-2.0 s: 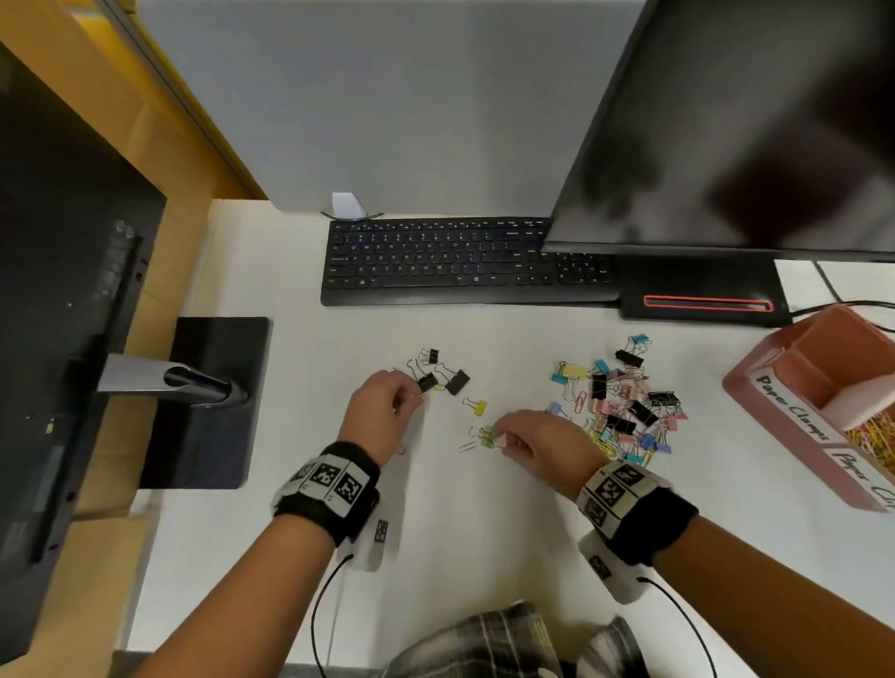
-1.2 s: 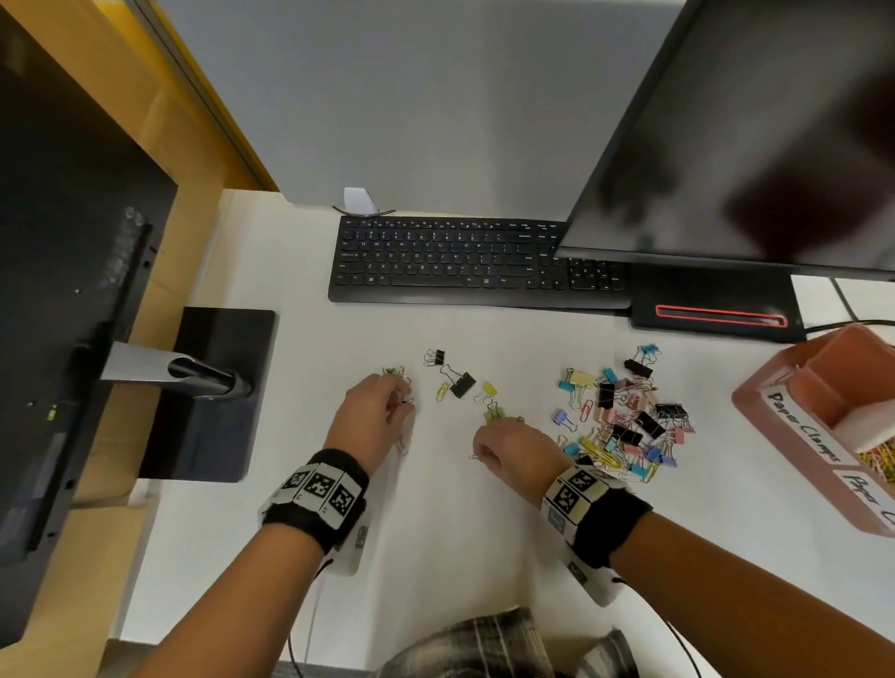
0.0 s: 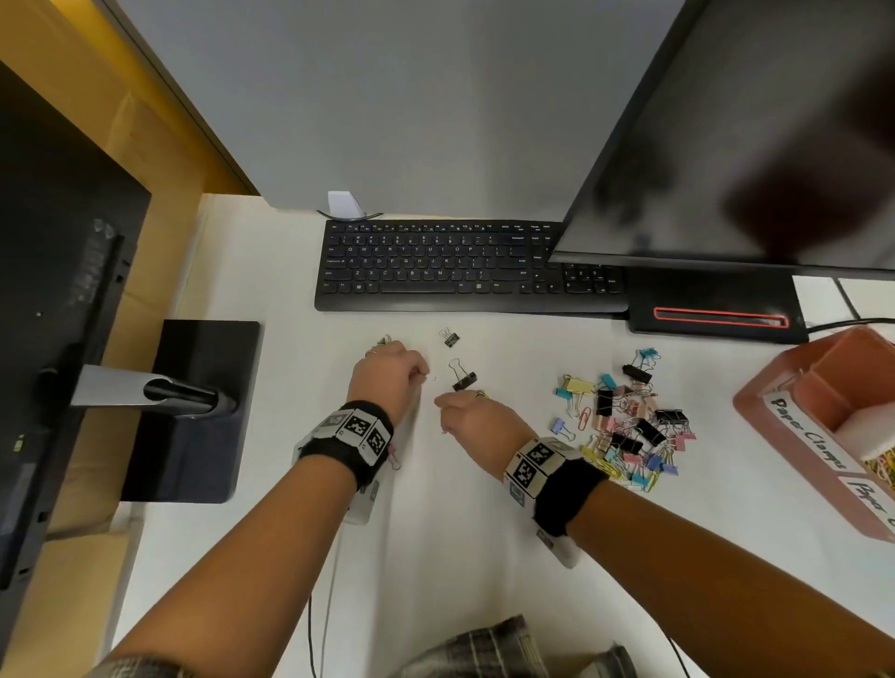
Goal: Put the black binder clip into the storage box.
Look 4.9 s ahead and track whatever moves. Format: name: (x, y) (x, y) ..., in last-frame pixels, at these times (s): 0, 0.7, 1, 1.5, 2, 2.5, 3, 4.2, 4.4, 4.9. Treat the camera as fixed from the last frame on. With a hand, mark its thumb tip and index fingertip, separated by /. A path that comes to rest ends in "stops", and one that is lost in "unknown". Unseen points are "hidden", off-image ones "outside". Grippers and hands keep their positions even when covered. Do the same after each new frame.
left hand: (420, 373)/(424, 371) (447, 390)/(446, 392) (557, 458)/(561, 450) (532, 453)/(543, 430) (556, 475)/(556, 465) (599, 446)/(599, 462) outside (602, 426)/(600, 426) (580, 417)/(579, 412) (583, 434)/(581, 420)
right hand: (465, 429)/(449, 427) (506, 447)/(493, 453) (634, 492)/(622, 467) (629, 465)/(625, 462) (651, 459)/(645, 466) (825, 479)/(815, 470) outside (688, 435)/(695, 439) (728, 431)/(728, 432) (622, 434)/(602, 409)

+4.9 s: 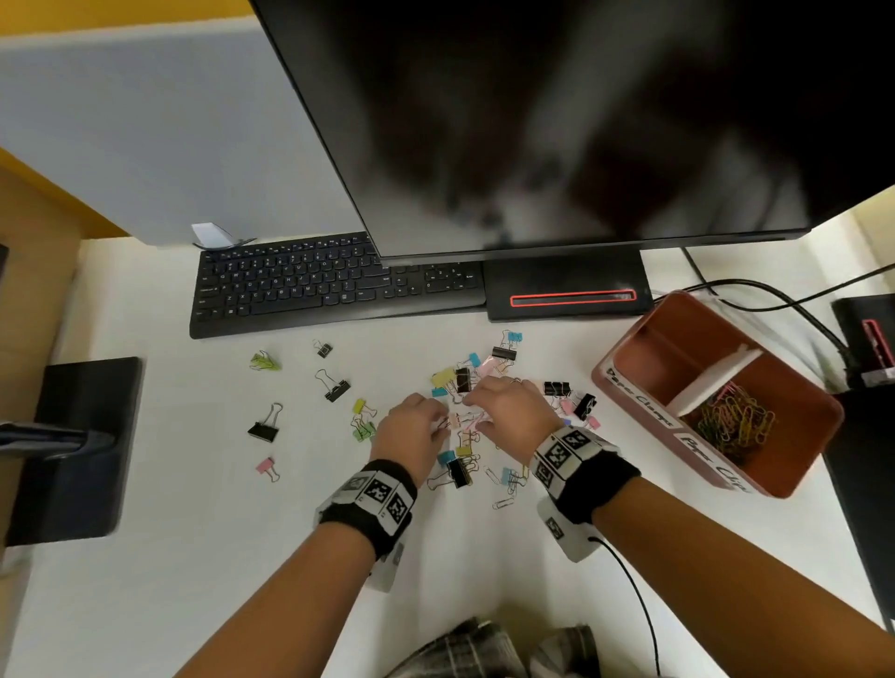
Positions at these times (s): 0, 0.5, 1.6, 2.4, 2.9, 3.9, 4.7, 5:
black binder clip: (459, 472) (459, 472) (401, 439) (391, 430) stops
left hand: (446, 424)/(447, 411) (437, 416)/(441, 420) (445, 503)/(436, 508) (436, 468)/(452, 464) (651, 425)/(664, 424) (444, 463)/(439, 432) (458, 464)/(459, 440) (473, 459)/(478, 435)
right hand: (478, 420)/(463, 398) (502, 409)/(495, 403) (524, 456)/(527, 458) (535, 471)/(523, 470) (727, 438)/(724, 433) (513, 486)/(495, 452) (585, 463)/(574, 435) (544, 452)/(544, 430)

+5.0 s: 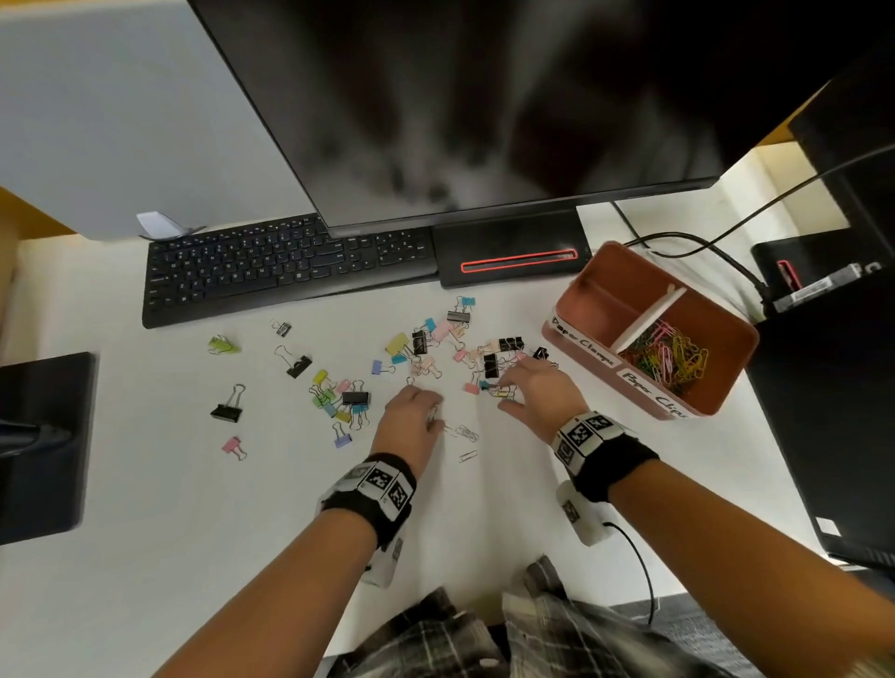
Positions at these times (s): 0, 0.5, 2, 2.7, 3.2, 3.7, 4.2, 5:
left hand: (436, 418)/(440, 396) (435, 411)/(442, 413) (465, 427)/(462, 430) (383, 452)/(385, 448) (359, 483)/(363, 477) (369, 377)/(377, 344) (385, 355)/(390, 338) (405, 346)/(413, 339)
right hand: (502, 403)/(501, 385) (545, 408)/(536, 380) (546, 416)/(533, 414) (457, 468)/(449, 435) (452, 449)/(453, 449) (438, 375)/(433, 366) (444, 356)/(437, 358) (529, 395)/(522, 378)

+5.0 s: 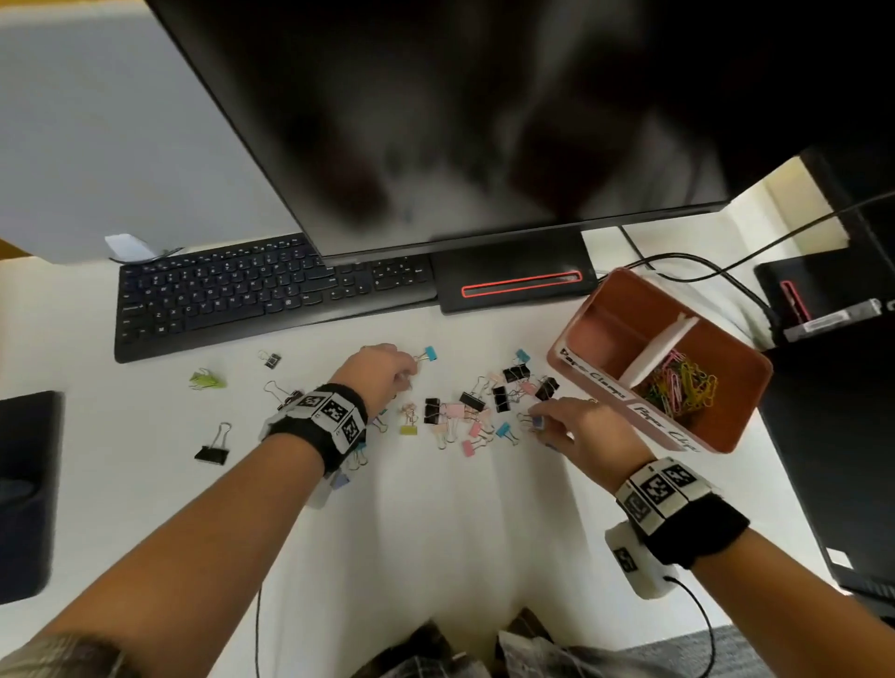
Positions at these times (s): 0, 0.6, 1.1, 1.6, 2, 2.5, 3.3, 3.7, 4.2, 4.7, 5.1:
bunch of black binder clips: hidden hidden hidden hidden hidden hidden hidden hidden (506, 403) (469, 409) (475, 409)
left hand: (406, 378)/(413, 369) (410, 371)/(408, 377) (627, 348)/(623, 348) (670, 392)/(678, 372) (453, 431)/(447, 395) (447, 418)/(449, 413) (397, 403)/(403, 395) (586, 311)/(590, 296) (495, 348)/(502, 330) (447, 444)/(441, 412) (422, 425)/(425, 420)
right hand: (540, 431)/(531, 413) (501, 435)/(476, 413) (693, 395)/(687, 366) (688, 382)/(675, 361) (526, 449)/(520, 380) (511, 427)/(503, 417) (517, 423)/(507, 423) (643, 333)/(637, 323) (597, 352)/(589, 329) (469, 426)/(461, 391) (477, 417)/(465, 404)

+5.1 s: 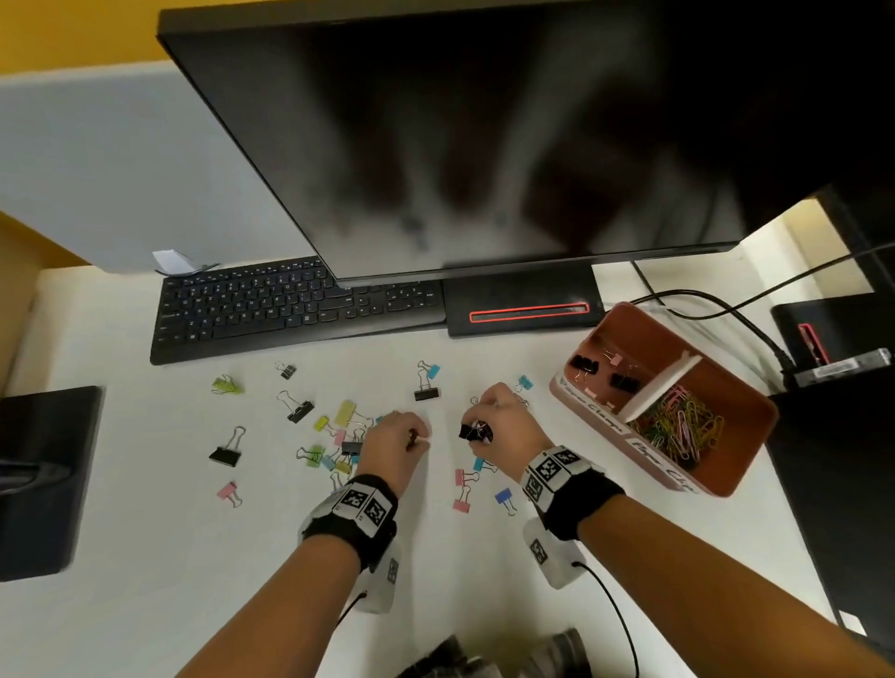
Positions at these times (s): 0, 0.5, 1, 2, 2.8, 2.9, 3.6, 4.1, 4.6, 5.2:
teal binder clip: (434, 370) hidden hidden (437, 366) (440, 404) (450, 404) hidden hidden hidden hidden
bunch of black binder clips: (475, 432) (569, 378) (605, 354) (605, 354) (605, 354) (605, 354) hidden hidden hidden hidden
left hand: (421, 443)/(424, 439) (518, 375)/(526, 366) (471, 327)/(482, 305) (430, 407)/(440, 373) (437, 409)/(445, 392) (447, 410)/(453, 397) (487, 436)/(497, 406) (467, 506)/(477, 475) (462, 503)/(467, 485) (563, 414)/(576, 394)
right hand: (475, 440)/(463, 426) (563, 391)/(561, 367) (561, 388)/(550, 347) (494, 468)/(460, 454) (507, 459)/(494, 451) (513, 454)/(502, 446) (548, 482)/(532, 436) (538, 496)/(526, 483) (536, 496)/(531, 479) (583, 416)/(587, 397)

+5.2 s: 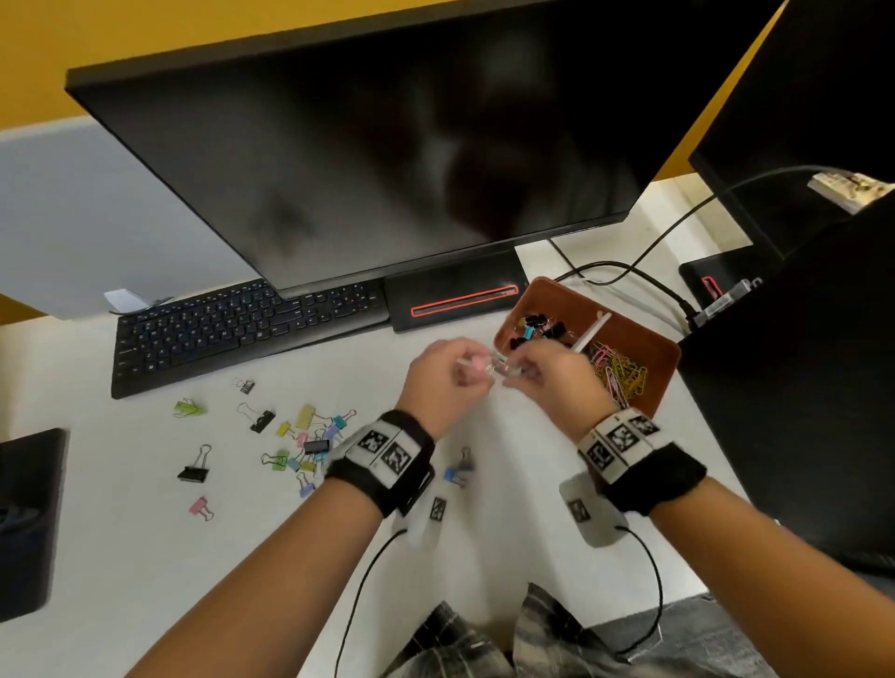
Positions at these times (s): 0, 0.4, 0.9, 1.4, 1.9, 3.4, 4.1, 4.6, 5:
blue binder clip: (452, 474) (452, 474) (436, 474) (410, 471) hidden hidden hidden hidden hidden
left hand: (489, 377)/(495, 357) (420, 364)/(429, 345) (317, 499)/(293, 463) (303, 490)/(305, 484) (269, 473)/(276, 432) (512, 294)/(514, 288) (217, 531)/(188, 518) (209, 505)/(204, 503) (206, 480)/(202, 458)
right hand: (507, 376)/(509, 359) (477, 421)/(468, 380) (432, 484)/(428, 475) (402, 481)/(401, 477) (353, 485)/(345, 478) (542, 316)/(542, 280) (363, 506)/(347, 493) (344, 480)/(317, 438) (332, 463)/(331, 446)

